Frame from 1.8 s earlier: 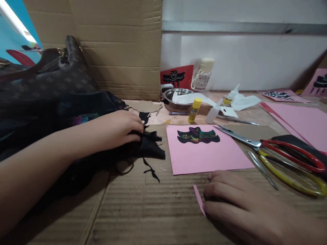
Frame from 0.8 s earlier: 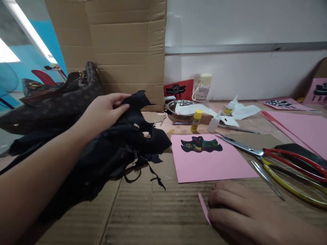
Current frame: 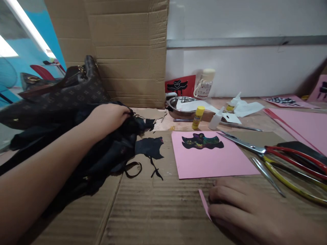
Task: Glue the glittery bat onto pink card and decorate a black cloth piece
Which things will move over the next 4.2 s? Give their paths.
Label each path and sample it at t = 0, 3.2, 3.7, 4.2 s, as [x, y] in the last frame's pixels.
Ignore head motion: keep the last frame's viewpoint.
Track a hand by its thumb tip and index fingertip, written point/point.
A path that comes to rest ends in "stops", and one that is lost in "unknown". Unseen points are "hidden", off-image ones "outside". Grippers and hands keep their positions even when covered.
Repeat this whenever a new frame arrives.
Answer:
large black cloth: [84, 155] [132, 138] stops
small black cloth piece: [149, 147] hidden hidden [193, 228]
metal tweezers: [268, 176] [268, 176] [271, 182] [238, 198]
right hand: [223, 202]/[205, 217] [221, 243]/[217, 238] [253, 162]/[262, 166] [225, 194]/[222, 195]

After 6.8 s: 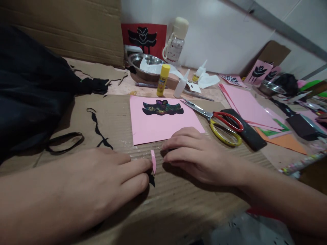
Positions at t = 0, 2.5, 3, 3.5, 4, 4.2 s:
small black cloth piece: [146, 185] [136, 193] [162, 190] [161, 180] [162, 178] [162, 175]
left hand: [129, 181]/[140, 188] [149, 179]/[139, 177] [150, 174]/[149, 179] [146, 156]/[150, 159] [138, 177]/[151, 164] [145, 194]/[154, 166]
right hand: [169, 163]/[163, 163] [181, 228]/[159, 153] [163, 178]/[176, 180] [163, 158]/[173, 166] [184, 154]/[175, 145] [185, 175]/[173, 151]

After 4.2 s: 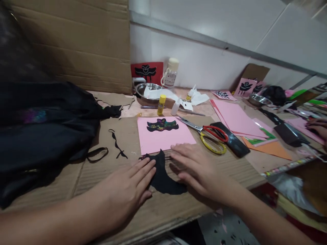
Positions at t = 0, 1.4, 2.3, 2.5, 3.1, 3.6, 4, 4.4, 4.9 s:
small black cloth piece: [161, 176] [156, 174] [159, 171] [158, 174] [159, 165] [155, 159] [155, 155] [153, 161] [163, 168]
small pink paper strip: hidden hidden hidden hidden [155, 167] [150, 163] [150, 160] [151, 161] [160, 171]
left hand: [150, 189]/[156, 171] [153, 195]/[152, 162] [153, 200]/[156, 165] [153, 196]/[162, 169] [163, 155]/[164, 162] [158, 157]/[156, 164] [157, 156]/[156, 159] [157, 159]/[157, 162] [145, 144]/[143, 132]
right hand: [177, 175]/[169, 158] [165, 215]/[164, 202] [166, 205]/[154, 184] [164, 191]/[159, 183] [154, 156]/[158, 151] [146, 146]/[150, 149] [149, 134]/[155, 147] [145, 152]/[149, 152] [148, 163]/[156, 162]

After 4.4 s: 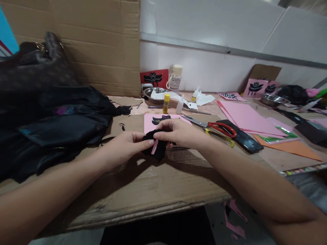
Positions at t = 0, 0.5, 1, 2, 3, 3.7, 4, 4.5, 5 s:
small black cloth piece: [157, 146] [165, 148] [156, 148] [157, 137] [151, 139] [154, 155] [152, 155] [156, 154] [156, 156]
small pink paper strip: [155, 146] [162, 151] [158, 150] [152, 142] [152, 141] [154, 158] [154, 162] [153, 165] [152, 167]
clear squeeze glue bottle: [180, 105] [180, 105] [180, 105] hidden [182, 103] [164, 145] [164, 145] [164, 134] [164, 138]
left hand: [159, 142]/[160, 148] [149, 127]/[148, 121] [156, 134]/[156, 136] [159, 139]/[156, 142] [158, 143]/[159, 147] [153, 160]/[157, 162] [155, 167]/[157, 161] [153, 155]/[155, 146] [149, 157]/[152, 161]
right hand: [150, 137]/[154, 139] [150, 139]/[159, 145] [149, 139]/[155, 142] [166, 110]/[167, 114] [177, 101]/[175, 100] [161, 159]/[160, 152] [160, 156]/[159, 151] [157, 137]/[158, 135] unknown

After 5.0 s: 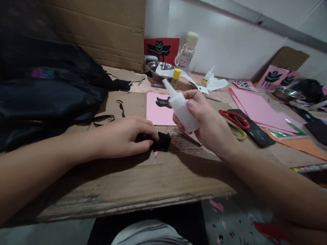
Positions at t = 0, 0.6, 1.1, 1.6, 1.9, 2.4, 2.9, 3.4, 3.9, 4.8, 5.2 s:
small black cloth piece: [160, 142] [159, 140] [155, 140] [161, 142] [160, 138] [161, 140] [157, 143] [155, 141] [154, 140] [158, 144] [158, 140]
clear squeeze glue bottle: [177, 121] [181, 131] [168, 130] [176, 119] [186, 130] [180, 116] [179, 134] [168, 130] [167, 131] [173, 131] [183, 134]
left hand: [152, 143]/[155, 147] [158, 142]/[159, 133] [156, 142]/[158, 146] [156, 143]/[159, 144] [157, 143]/[160, 145] [157, 143]/[161, 144] [157, 142]/[160, 145] [155, 141]/[156, 144] [155, 143]/[156, 145] [159, 144]/[164, 144] [156, 142]/[160, 143]

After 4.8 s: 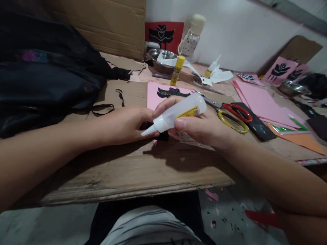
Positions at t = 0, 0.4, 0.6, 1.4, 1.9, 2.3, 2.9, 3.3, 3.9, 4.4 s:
small black cloth piece: [159, 135] [159, 131] [156, 130] [153, 128] stops
clear squeeze glue bottle: [179, 114] [188, 115] [184, 117] [173, 117] [172, 117] [173, 119] [183, 115] [180, 117] [174, 117] [174, 117]
left hand: [161, 134]/[165, 135] [157, 133]/[161, 134] [158, 133]/[158, 135] [155, 132]/[156, 134] [156, 132]/[155, 134] [156, 131]/[156, 132] [158, 133]/[157, 135] [157, 132]/[155, 133] stops
right hand: [167, 125]/[159, 119] [166, 104]/[172, 120] [160, 110]/[166, 130] [147, 109]/[159, 128] [148, 116]/[158, 129] [144, 124]/[155, 130] [153, 115]/[167, 130] [150, 120]/[163, 131] [147, 114]/[157, 128] [146, 116]/[158, 127]

